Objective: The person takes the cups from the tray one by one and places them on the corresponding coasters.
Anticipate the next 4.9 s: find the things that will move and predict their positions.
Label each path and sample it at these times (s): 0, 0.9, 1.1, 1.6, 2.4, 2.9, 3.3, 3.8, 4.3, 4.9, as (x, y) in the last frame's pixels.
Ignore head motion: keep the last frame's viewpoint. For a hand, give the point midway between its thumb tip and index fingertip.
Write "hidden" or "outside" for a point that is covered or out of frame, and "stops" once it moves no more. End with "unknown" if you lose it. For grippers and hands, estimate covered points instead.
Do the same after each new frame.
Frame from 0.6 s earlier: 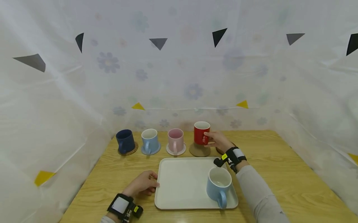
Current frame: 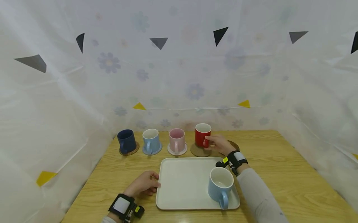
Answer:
large light blue mug with white interior: (220, 185) (220, 185) (220, 185) (220, 185) (220, 185) (220, 185) (220, 185) (218, 181) (222, 173) (231, 143)
right hand: (207, 138) (208, 146) (206, 147) (206, 148) (234, 151) (232, 191) (222, 205) (231, 194) (239, 177) (241, 151)

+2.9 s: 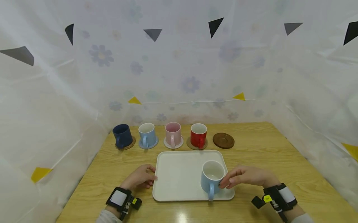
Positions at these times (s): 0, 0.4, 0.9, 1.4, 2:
large light blue mug with white interior: (213, 177) (213, 177) (214, 174) (218, 166) (226, 137)
right hand: (228, 182) (218, 195) (227, 185) (234, 168) (236, 144)

